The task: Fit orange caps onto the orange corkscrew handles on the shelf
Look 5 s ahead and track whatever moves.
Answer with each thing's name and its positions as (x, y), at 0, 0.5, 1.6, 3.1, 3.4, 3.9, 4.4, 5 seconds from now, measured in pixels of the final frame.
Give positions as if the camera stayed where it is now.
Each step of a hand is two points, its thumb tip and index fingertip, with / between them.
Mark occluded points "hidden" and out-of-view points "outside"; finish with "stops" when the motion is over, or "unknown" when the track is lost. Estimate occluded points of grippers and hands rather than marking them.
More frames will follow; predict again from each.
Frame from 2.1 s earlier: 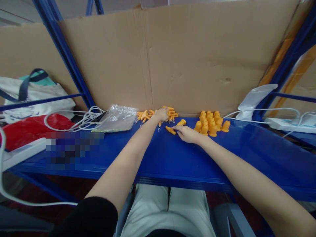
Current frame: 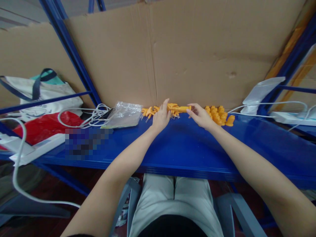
orange T-handle corkscrew: (173, 109) (172, 112) (169, 112) (171, 106) (171, 105) (168, 104) (168, 104) (172, 104)
orange bell-shaped cap: (186, 109) (185, 111) (198, 108) (198, 119) stops
left hand: (169, 111)/(169, 98) (169, 115)/(168, 104) (168, 116)/(165, 108) (165, 113)/(172, 111) (171, 111)/(178, 109) (178, 113)/(179, 110) (176, 109)/(177, 108) (172, 107)/(175, 105)
right hand: (185, 110)/(185, 107) (188, 114)/(182, 109) (198, 111)/(194, 104) (199, 119)/(199, 113) (200, 119)/(199, 115) (198, 121)/(197, 114) stops

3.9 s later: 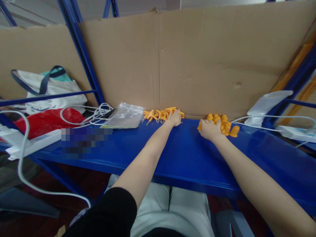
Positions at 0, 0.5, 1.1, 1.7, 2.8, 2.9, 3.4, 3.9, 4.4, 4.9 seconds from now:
orange T-handle corkscrew: (171, 109) (171, 109) (175, 109) (177, 103) (168, 121) (168, 122) (170, 121) (170, 124) (170, 124) (172, 126)
orange bell-shaped cap: (200, 126) (199, 126) (199, 126) (198, 125) (192, 125) (190, 125) (188, 123) (189, 123) (189, 125) (186, 125)
left hand: (180, 118)/(181, 116) (179, 114)/(180, 113) (174, 112)/(178, 110) (175, 105)/(179, 103) (166, 125)/(169, 120) (167, 126)/(169, 121) (168, 124)/(169, 120) (167, 126)/(170, 122) (166, 126)/(168, 123) (169, 127)/(171, 125)
right hand: (200, 128)/(199, 121) (199, 127)/(199, 119) (198, 129)/(197, 120) (199, 130)/(195, 119) (194, 127)/(191, 120) (191, 128)/(188, 121) (186, 130)/(183, 128) (191, 129)/(189, 126) stops

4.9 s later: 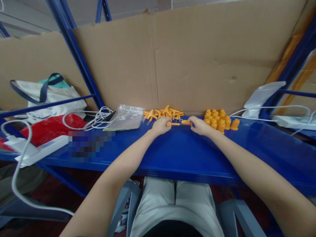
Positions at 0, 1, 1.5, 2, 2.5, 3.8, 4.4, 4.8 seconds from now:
right hand: (193, 126)/(188, 125) (196, 125)/(192, 124) (192, 125)/(188, 123) (187, 122)/(186, 116) (187, 119)/(187, 118) (185, 121)/(187, 121) stops

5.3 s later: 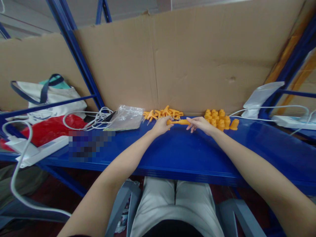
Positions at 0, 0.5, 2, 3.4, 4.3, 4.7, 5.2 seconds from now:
orange T-handle corkscrew: (172, 122) (173, 122) (178, 114) (191, 116) stops
orange bell-shaped cap: (184, 122) (185, 122) (188, 115) (194, 120) stops
left hand: (172, 125)/(172, 121) (172, 124)/(173, 121) (171, 122)/(170, 111) (170, 129)/(171, 126) (169, 127)/(172, 124) (168, 122)/(171, 123) (166, 113)/(168, 115)
right hand: (184, 118)/(186, 125) (186, 116)/(189, 128) (189, 114)/(190, 113) (194, 124)/(193, 123) (201, 124)/(201, 123) stops

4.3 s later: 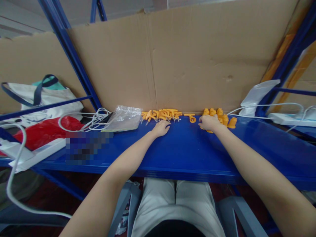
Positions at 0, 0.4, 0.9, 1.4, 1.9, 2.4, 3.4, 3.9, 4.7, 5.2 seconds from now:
orange T-handle corkscrew: hidden hidden (170, 119) (174, 123) (178, 124) (173, 122) (177, 123) (175, 119) (176, 123) (174, 122)
orange bell-shaped cap: (200, 119) (199, 120) hidden hidden hidden hidden (188, 125) (191, 122) (187, 125) (188, 123)
left hand: (168, 126)/(171, 124) (167, 122)/(170, 123) (164, 113)/(166, 115) (168, 118)/(170, 112) (173, 126)/(175, 117) (173, 124)/(176, 114) (176, 129)/(179, 128) (172, 123)/(179, 120) (171, 125)/(176, 126) (172, 125)/(173, 116)
right hand: (199, 123)/(199, 122) (199, 124)/(197, 123) (199, 124)/(198, 122) (199, 124)/(196, 123) (195, 126)/(192, 123) (193, 127)/(189, 123) (185, 130)/(182, 126) (189, 126)/(189, 119) (186, 127)/(185, 124) (184, 125)/(182, 122)

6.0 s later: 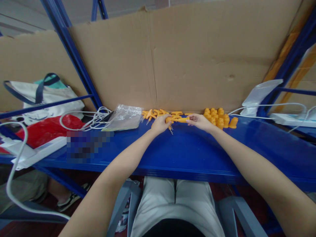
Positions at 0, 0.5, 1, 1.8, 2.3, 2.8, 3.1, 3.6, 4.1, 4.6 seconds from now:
orange T-handle corkscrew: (172, 120) (173, 120) (173, 120) (173, 121) (173, 121) (173, 120) (173, 120) (173, 120) (173, 120) (187, 107)
orange bell-shaped cap: (184, 120) (184, 120) (184, 120) (185, 120) (185, 120) (185, 120) (186, 120) (185, 120) (185, 120) (199, 110)
right hand: (184, 120)/(185, 119) (185, 121)/(186, 119) (186, 118)/(186, 120) (186, 121)/(186, 119) (186, 118)/(187, 121) (184, 118)/(188, 121) (186, 114)/(189, 125) (186, 118)/(186, 120) (185, 117)/(188, 121) (195, 109)/(197, 108)

